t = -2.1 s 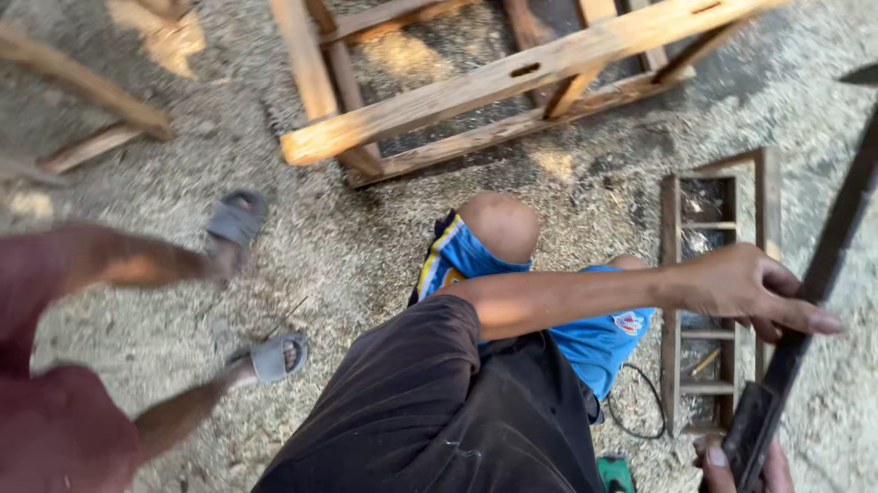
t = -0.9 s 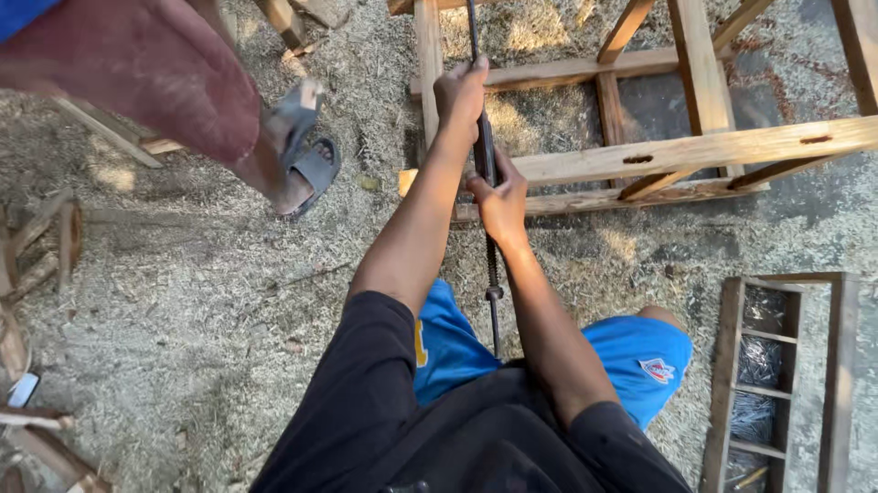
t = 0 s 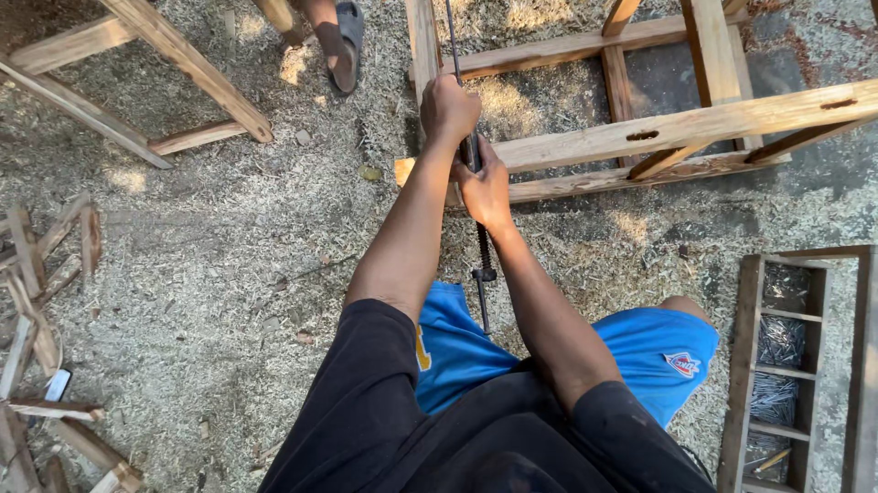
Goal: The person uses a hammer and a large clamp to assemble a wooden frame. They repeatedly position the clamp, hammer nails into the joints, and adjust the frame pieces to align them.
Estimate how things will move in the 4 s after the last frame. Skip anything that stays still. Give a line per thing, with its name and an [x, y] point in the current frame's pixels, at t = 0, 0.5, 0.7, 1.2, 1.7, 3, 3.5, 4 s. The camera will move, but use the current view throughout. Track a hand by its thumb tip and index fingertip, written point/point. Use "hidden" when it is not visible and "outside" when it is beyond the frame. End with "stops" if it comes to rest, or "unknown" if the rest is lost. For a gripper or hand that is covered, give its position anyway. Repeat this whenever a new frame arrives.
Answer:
long metal bar clamp with crank: [462, 110] [456, 119] [455, 117] [457, 112] [468, 105] [470, 143] stops
left hand: [470, 94]/[461, 93] [459, 112]/[456, 117] [463, 111]/[453, 109] [459, 107]/[451, 73] [525, 125]/[516, 137] [477, 207]/[472, 210] [479, 212]/[475, 214] [485, 214]/[481, 217]
right hand: [456, 162]/[461, 140] [493, 221]/[496, 206] [501, 262]/[499, 254] [469, 320]/[460, 308] [497, 289]/[497, 297] [531, 297]/[531, 292] [417, 310]/[438, 311] [449, 309]/[499, 276]

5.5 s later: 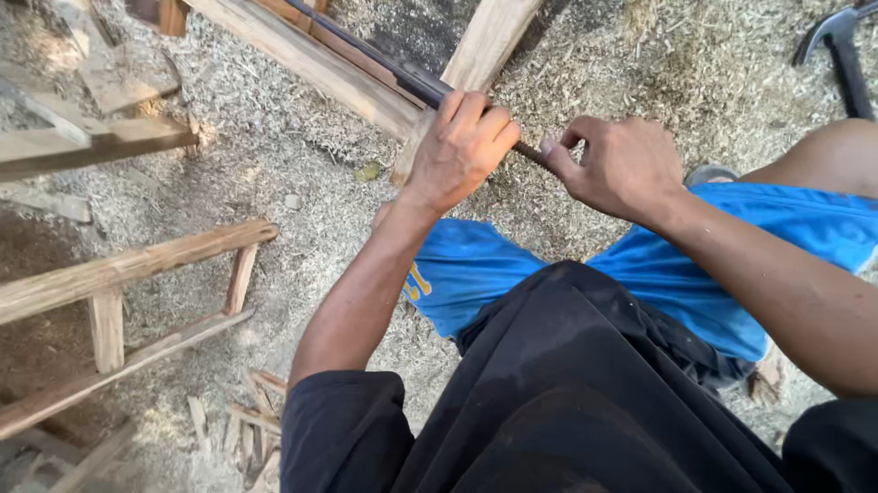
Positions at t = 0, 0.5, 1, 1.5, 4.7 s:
long metal bar clamp with crank: [418, 85] [416, 78] [431, 84] [429, 96] [405, 47]
claw hammer with black handle: [846, 66] [846, 66] [846, 66] [865, 127] outside
left hand: [505, 140]/[504, 135] [505, 139]/[501, 136] [500, 136]/[500, 132] [480, 130]/[480, 116] [416, 121]/[396, 131]
right hand: [551, 151]/[572, 150] [551, 137]/[572, 139] [546, 137]/[553, 147] [823, 77]/[846, 70] outside

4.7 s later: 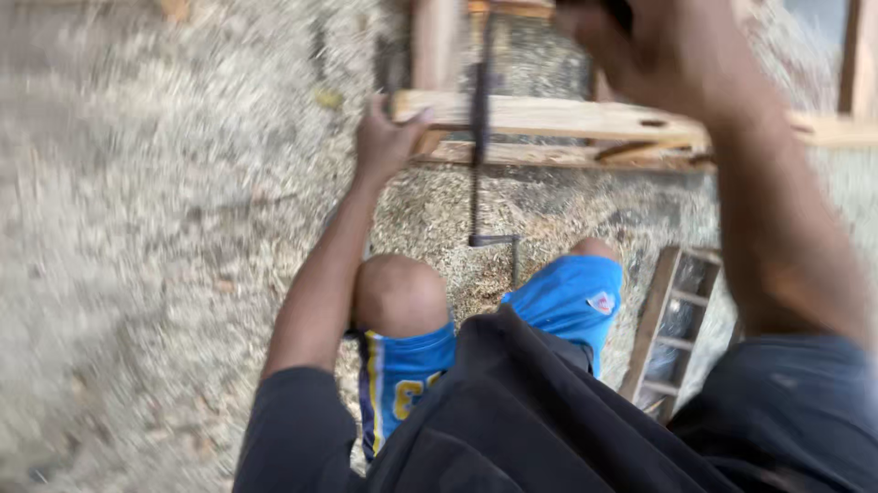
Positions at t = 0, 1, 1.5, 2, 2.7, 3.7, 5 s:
claw hammer with black handle: [610, 14] [560, 369] [560, 369] [560, 369] hidden hidden [571, 389]
small bunch of nails: hidden hidden hidden hidden [604, 281] [580, 287] hidden
left hand: [428, 114]/[401, 105] [360, 96]/[341, 72] [364, 100]/[346, 74] [402, 114]/[380, 86] [606, 296]/[630, 286] [581, 293]/[590, 285] [421, 82]/[422, 78]
right hand: [584, 39]/[596, 17] [653, 345]/[650, 344] [652, 331]/[652, 330] [680, 325]/[679, 328] [593, 280]/[583, 274] [576, 287]/[584, 281] [575, 309]/[574, 321]

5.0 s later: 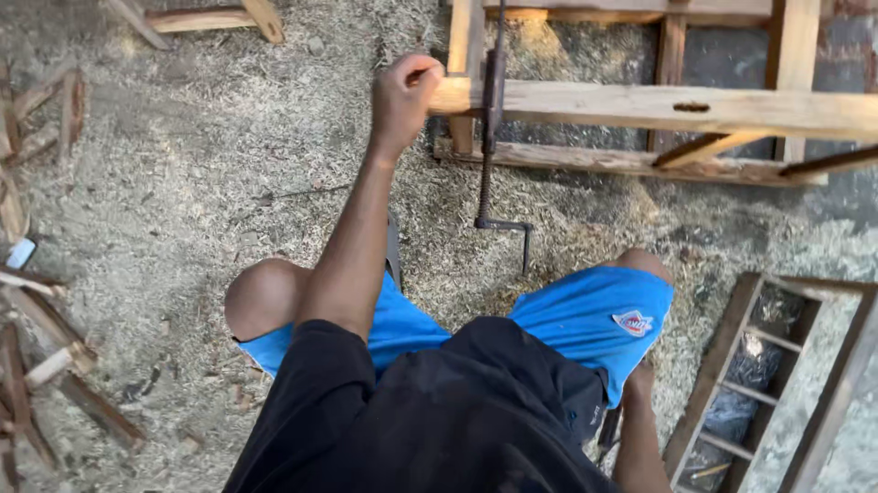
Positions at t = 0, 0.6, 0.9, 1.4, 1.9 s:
claw hammer with black handle: [610, 425] [611, 158] [535, 73] [493, 76] [667, 16]
left hand: [436, 72]/[439, 69] [451, 79]/[452, 70] [457, 78]/[455, 73] [455, 79]/[457, 75] [430, 82]/[422, 72]
right hand: [621, 332]/[621, 347] [602, 193]/[595, 193] [553, 120]/[544, 132] [513, 126]/[520, 71] [593, 94]/[652, 28]

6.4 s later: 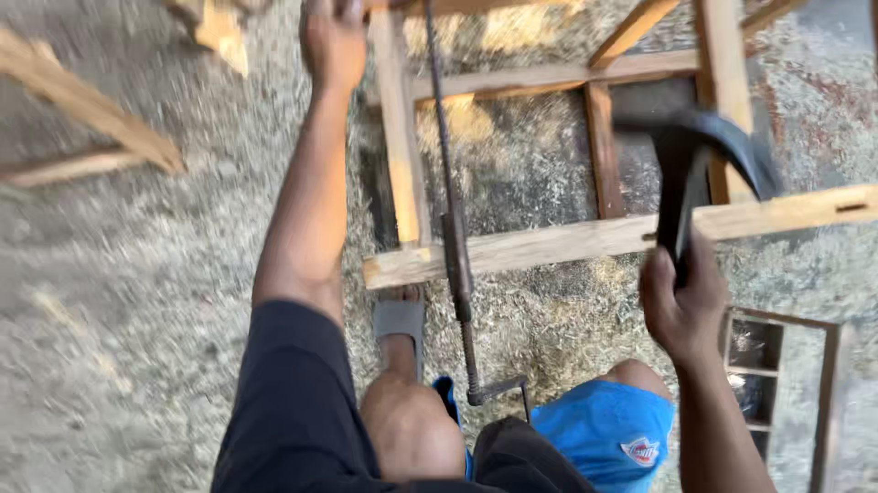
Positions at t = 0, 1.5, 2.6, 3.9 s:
long metal bar clamp with crank: [451, 212] [431, 180] [439, 179] [448, 171]
claw hammer with black handle: [678, 199] hidden hidden outside
left hand: [365, 1]/outside [442, 286]/[432, 283] [460, 284]/[450, 283] [441, 121]/[459, 151]
right hand: [659, 253]/[669, 236] [495, 360]/[493, 390] [513, 367]/[503, 385] [467, 349]/[460, 353]

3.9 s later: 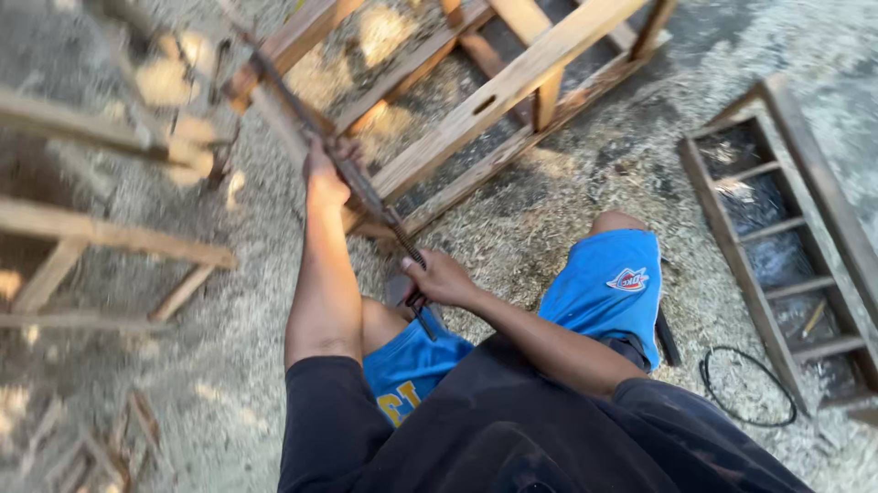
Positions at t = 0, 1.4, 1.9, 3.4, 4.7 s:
long metal bar clamp with crank: [336, 153] outside outside outside [597, 1]
left hand: [305, 125]/[330, 136] outside outside [653, 34]/[649, 49] [641, 48]/[639, 56]
right hand: [407, 262]/[412, 271] [627, 77]/[625, 99] [660, 82]/[658, 106] [733, 108]/[771, 48] [678, 127]/[677, 87]

